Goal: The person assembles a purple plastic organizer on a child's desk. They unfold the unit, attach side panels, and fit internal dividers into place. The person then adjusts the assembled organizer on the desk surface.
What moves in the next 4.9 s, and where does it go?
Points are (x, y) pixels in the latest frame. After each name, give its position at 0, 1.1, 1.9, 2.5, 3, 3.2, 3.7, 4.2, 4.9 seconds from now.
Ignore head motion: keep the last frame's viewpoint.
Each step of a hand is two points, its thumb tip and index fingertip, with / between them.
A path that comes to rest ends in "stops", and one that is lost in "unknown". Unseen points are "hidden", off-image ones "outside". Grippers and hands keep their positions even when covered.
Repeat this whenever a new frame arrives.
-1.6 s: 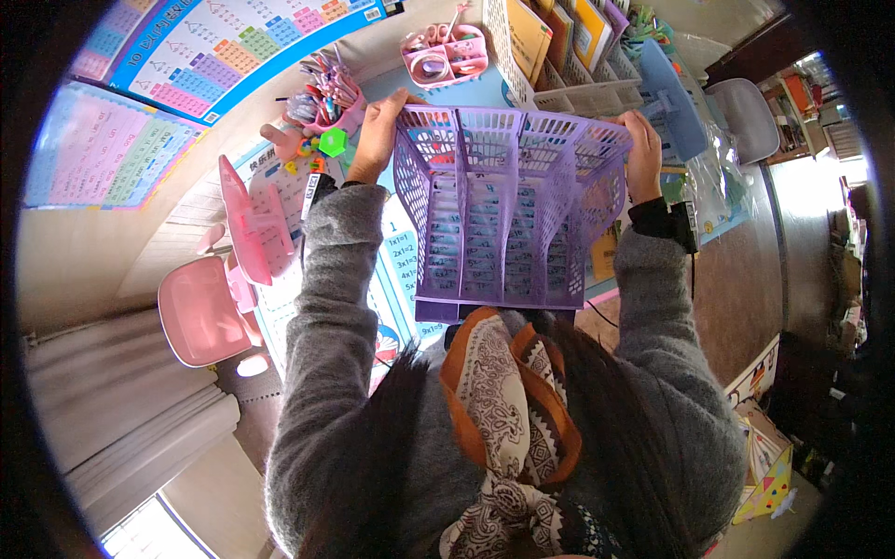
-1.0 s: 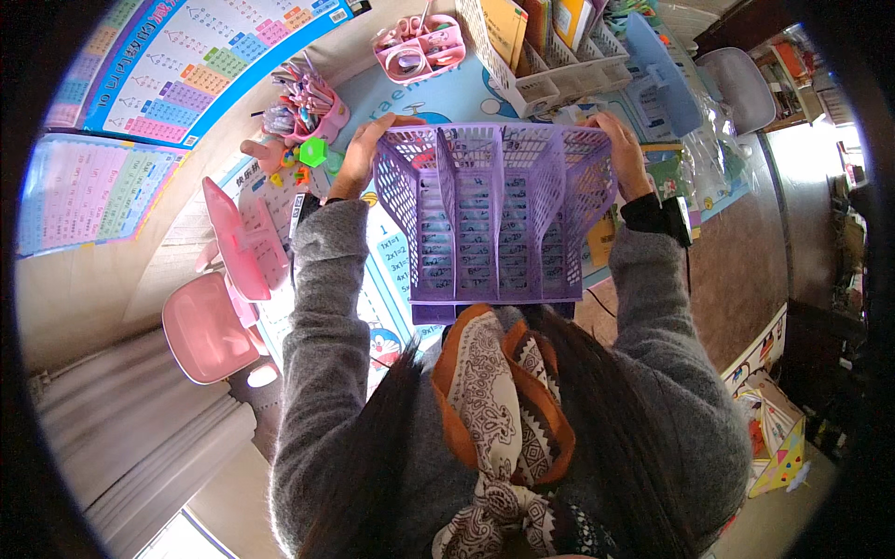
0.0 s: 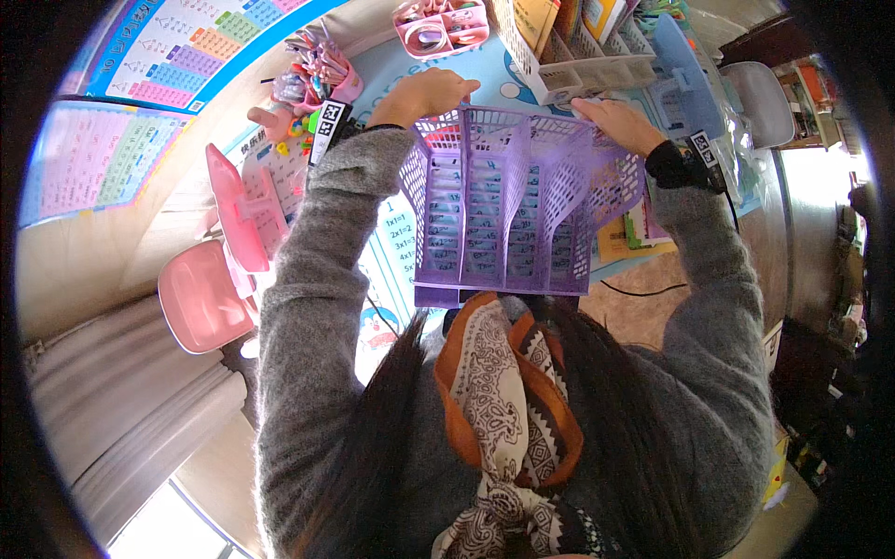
purple plastic file organizer: (506, 198) (512, 198) (512, 198) (503, 213) (486, 208) (485, 186) (485, 197) (480, 211) (453, 284)
left hand: (462, 94)/(465, 90) (489, 9)/(477, 15) (430, 53)/(422, 42) (344, 130)/(389, 131) (391, 330)/(352, 304) (389, 316)/(333, 280) (404, 252)/(379, 232) (410, 236)/(368, 195) (345, 248)/(338, 212)
right hand: (582, 113)/(578, 110) (562, 14)/(563, 16) (607, 73)/(611, 57) (645, 129)/(617, 142) (634, 274)/(641, 199) (608, 256)/(625, 212) (579, 240)/(587, 205) (414, 237)/(384, 206) (403, 245)/(374, 193)

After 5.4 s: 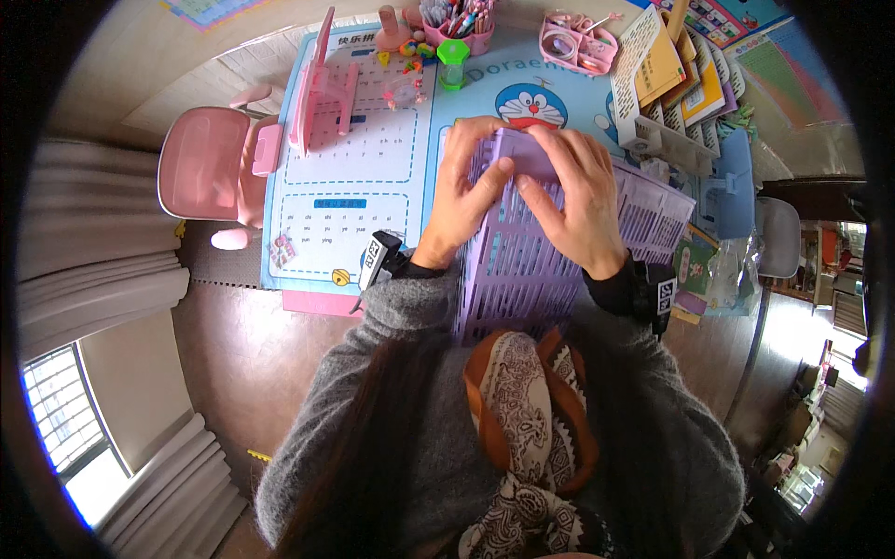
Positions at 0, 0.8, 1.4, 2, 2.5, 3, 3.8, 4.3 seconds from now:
left hand: (513, 167)/(507, 133) (504, 122)/(515, 131) (435, 111)/(464, 123) (548, 191)/(548, 151) (539, 185)/(540, 152) (557, 196)/(569, 157) (560, 163)/(556, 137) (586, 190)/(599, 159)
right hand: (529, 181)/(541, 134) (546, 192)/(567, 136) (605, 172)/(619, 149) (596, 202)/(616, 176) (584, 196)/(599, 175) (577, 199)/(583, 164) (650, 211)/(668, 187) (617, 206)/(635, 174)

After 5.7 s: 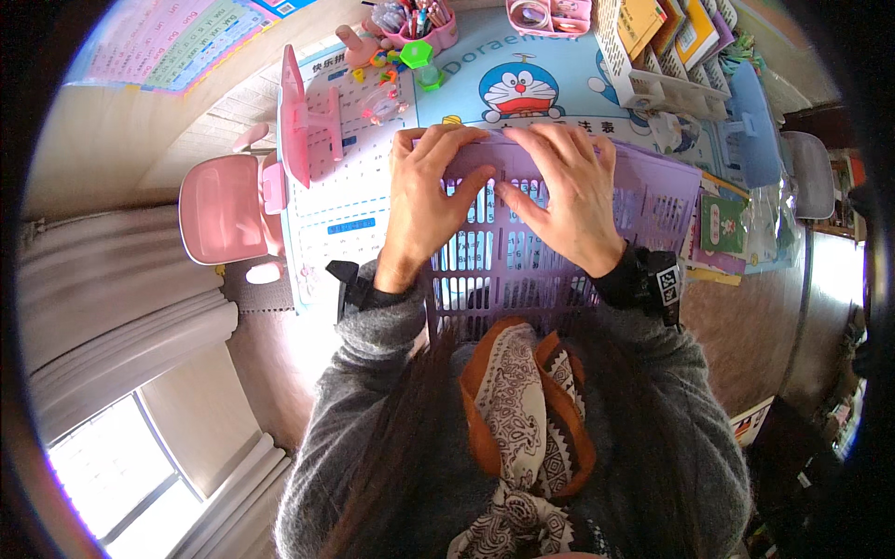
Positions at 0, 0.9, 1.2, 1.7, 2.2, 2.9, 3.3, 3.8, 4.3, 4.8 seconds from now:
purple plastic file organizer: (538, 231) (530, 211) (528, 231) (541, 232) (538, 126) (530, 124) (531, 129) (532, 132) (531, 138) (533, 145)
left hand: (484, 176)/(481, 138) (458, 197)/(419, 135) (443, 185)/(417, 133) (404, 224)/(426, 193) (377, 81)/(422, 87) (459, 168)/(445, 153) (456, 175)/(445, 168) (453, 172)/(447, 168) (454, 178)/(444, 176) (458, 202)/(453, 200)
right hand: (509, 189)/(517, 135) (515, 207)/(513, 141) (533, 188)/(536, 124) (674, 219)/(657, 203) (685, 62)/(638, 69) (603, 160)/(614, 156) (610, 162)/(617, 165) (606, 163)/(615, 169) (606, 169)/(612, 174) (613, 190)/(620, 184)

